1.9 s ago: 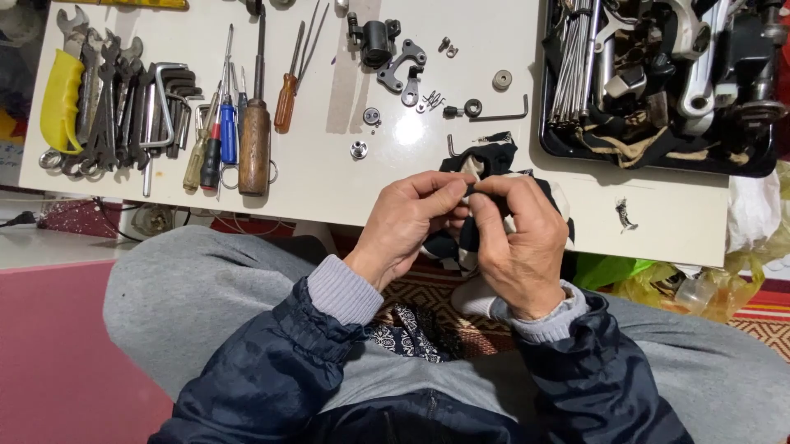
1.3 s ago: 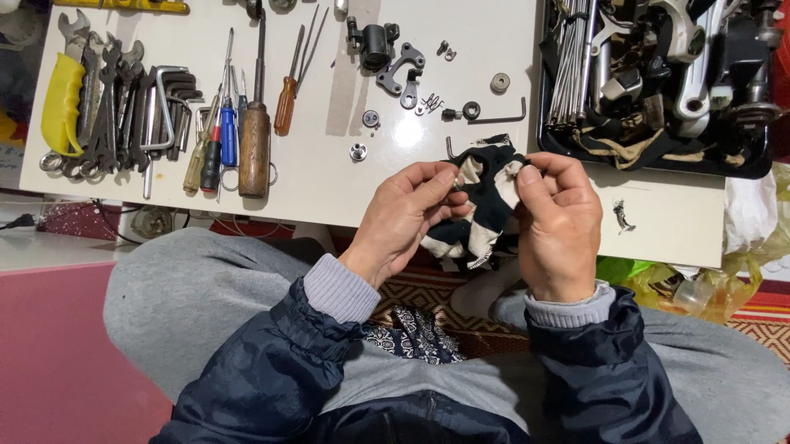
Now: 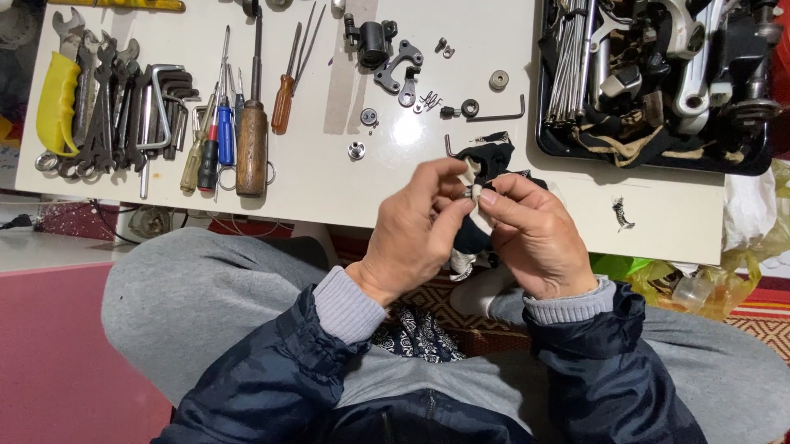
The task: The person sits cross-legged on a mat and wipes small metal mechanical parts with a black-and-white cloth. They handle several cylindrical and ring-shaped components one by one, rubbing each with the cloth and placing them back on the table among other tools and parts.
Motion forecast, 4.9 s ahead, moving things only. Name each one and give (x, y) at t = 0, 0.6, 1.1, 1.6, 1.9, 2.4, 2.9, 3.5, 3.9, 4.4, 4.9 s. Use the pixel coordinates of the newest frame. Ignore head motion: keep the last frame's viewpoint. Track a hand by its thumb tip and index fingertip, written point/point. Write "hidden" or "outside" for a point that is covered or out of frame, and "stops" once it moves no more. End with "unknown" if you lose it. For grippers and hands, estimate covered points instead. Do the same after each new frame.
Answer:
black-and-white cloth: (484, 197) (483, 191) (485, 191) (490, 184) (490, 183) (493, 185) (489, 183) (495, 183) stops
left hand: (469, 201)/(464, 166) (467, 205)/(462, 178) (468, 204)/(462, 176) (473, 209)/(479, 190) (470, 204)/(472, 186) (475, 204)/(475, 181) (463, 199)/(474, 182) (470, 205)/(477, 192) (476, 205)/(482, 190) (471, 208)/(475, 192) (469, 210)/(471, 195)
right hand: (483, 192)/(485, 188) (481, 194)/(487, 193) (482, 190)/(489, 188) (482, 210)/(494, 206) (482, 210)/(492, 208) (483, 201)/(497, 203) (476, 204)/(488, 202) (481, 211)/(495, 212) (494, 205)/(506, 200) (481, 203)/(492, 204) (485, 203)/(490, 194)

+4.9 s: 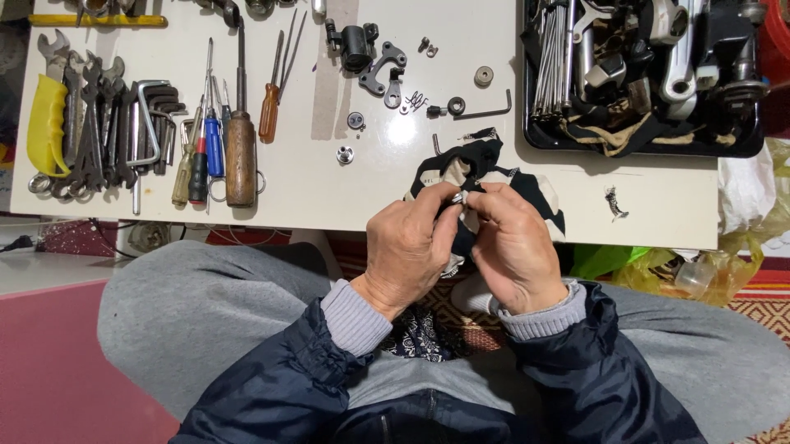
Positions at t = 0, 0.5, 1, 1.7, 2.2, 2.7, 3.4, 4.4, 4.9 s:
small round silver metal part: (459, 196) (463, 200) (465, 203) (463, 198) (462, 197) (474, 195) (488, 203) (469, 194) (470, 195)
left hand: (453, 208)/(454, 193) (461, 208)/(460, 195) (462, 208)/(462, 200) (461, 204)/(460, 192) (462, 201)/(459, 193) (472, 207)/(471, 196) (487, 215)/(486, 206) (470, 201)/(470, 187) (470, 202)/(469, 190)
right hand: (469, 200)/(474, 191) (472, 202)/(482, 195) (472, 204)/(484, 200) (474, 200)/(479, 194) (472, 196)/(480, 192) (484, 196)/(497, 196) (498, 203)/(512, 207) (480, 196)/(492, 189) (487, 201)/(491, 191)

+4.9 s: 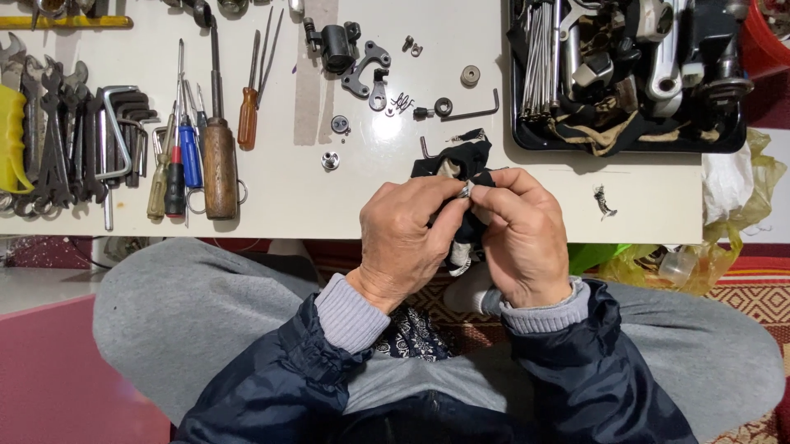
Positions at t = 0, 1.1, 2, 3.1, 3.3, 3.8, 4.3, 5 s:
black-and-white cloth: (464, 183) (468, 183) (466, 184) (468, 205) (466, 207) (466, 199) (469, 204) (467, 205)
small round silver metal part: (465, 190) (458, 194) (464, 193) (455, 183) (458, 181) (462, 198) (458, 185) (446, 173)
left hand: (466, 198)/(464, 185) (457, 199)/(462, 188) (461, 201)/(463, 190) (459, 192)/(456, 180) (453, 178)/(454, 177) (456, 193)/(460, 194) (455, 186)/(457, 179) (438, 173)/(442, 166)
right hand: (482, 196)/(485, 185) (469, 201)/(472, 194) (477, 194)/(488, 182) (474, 187)/(486, 167) (470, 187)/(480, 167) (471, 192)/(478, 172) (484, 174)/(486, 158) (491, 169)/(500, 162)

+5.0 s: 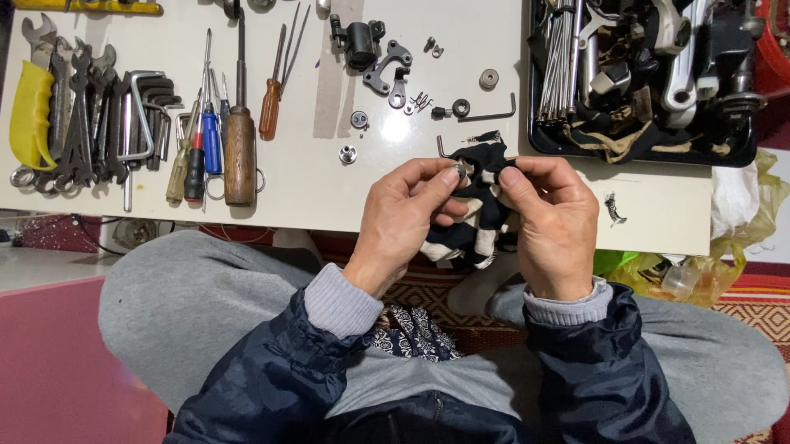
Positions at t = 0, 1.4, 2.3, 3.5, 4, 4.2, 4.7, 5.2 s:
black-and-white cloth: (479, 205) (497, 195) (488, 198) (486, 195) (473, 195) (471, 196) (478, 197) (472, 190)
left hand: (454, 172)/(456, 165) (472, 179)/(467, 163) (477, 196)/(469, 170) (482, 203)/(477, 189) (464, 184)/(464, 194) (448, 174)/(462, 196) (467, 192)/(470, 183) (461, 178)/(463, 195)
right hand: (505, 170)/(514, 164) (537, 176)/(499, 166) (493, 187)/(492, 179) (494, 186)/(498, 181) (473, 186)/(483, 171) (473, 188)/(479, 177) (485, 189)/(492, 183) (467, 189)/(478, 171)

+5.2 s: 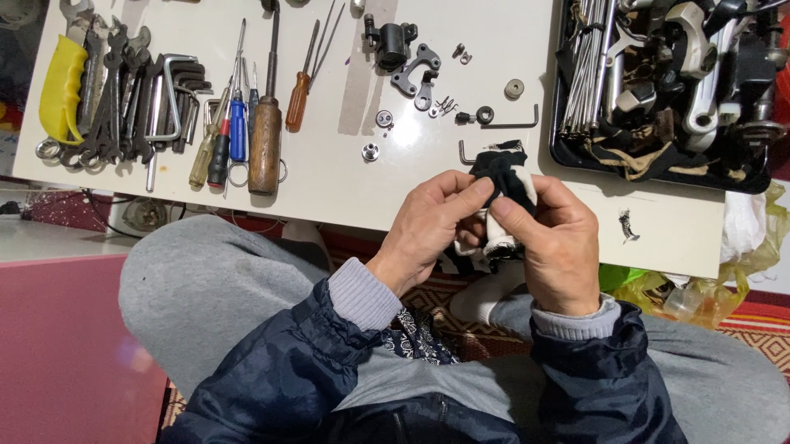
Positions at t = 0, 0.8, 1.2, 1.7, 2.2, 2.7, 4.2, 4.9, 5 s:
left hand: (492, 185)/(490, 201) (501, 198)/(504, 202) (492, 182)/(498, 204) (498, 196)/(498, 221) (495, 190)/(494, 218) (481, 179)/(488, 207) stops
right hand: (496, 196)/(508, 180) (527, 184)/(519, 174) (521, 187)/(513, 177) (512, 188)/(506, 194) (504, 187)/(501, 196) (504, 191)/(505, 191) (491, 206)/(503, 208) (490, 203)/(504, 208) (495, 198)/(505, 210)

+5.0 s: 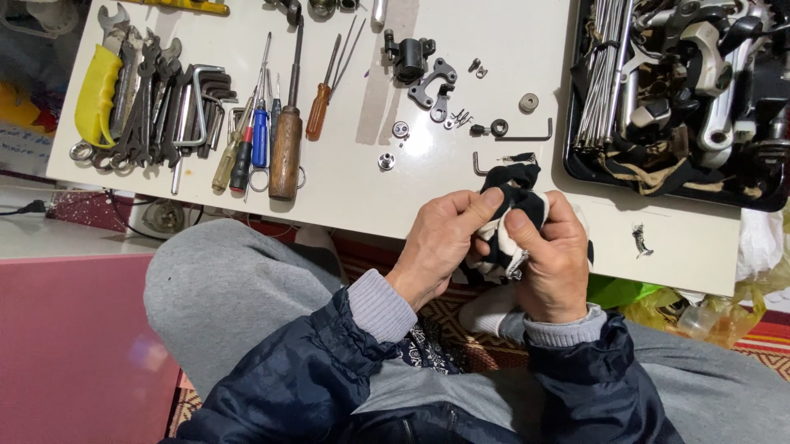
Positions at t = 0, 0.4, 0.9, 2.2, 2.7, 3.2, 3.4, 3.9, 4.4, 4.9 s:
left hand: (499, 192)/(498, 223) (503, 206)/(501, 225) (500, 211)/(500, 230) (497, 200)/(498, 224) (503, 203)/(507, 225) (503, 209)/(506, 223) (503, 204)/(503, 229) (501, 197)/(507, 222) (495, 195)/(492, 226) (491, 193)/(494, 224)
right hand: (508, 210)/(518, 221) (504, 217)/(530, 222) (495, 224)/(520, 223) (505, 217)/(519, 230) (507, 218)/(521, 223) (502, 216)/(514, 218) (508, 214)/(516, 229) (512, 212)/(522, 217) (501, 216)/(512, 222) (494, 217)/(503, 214)

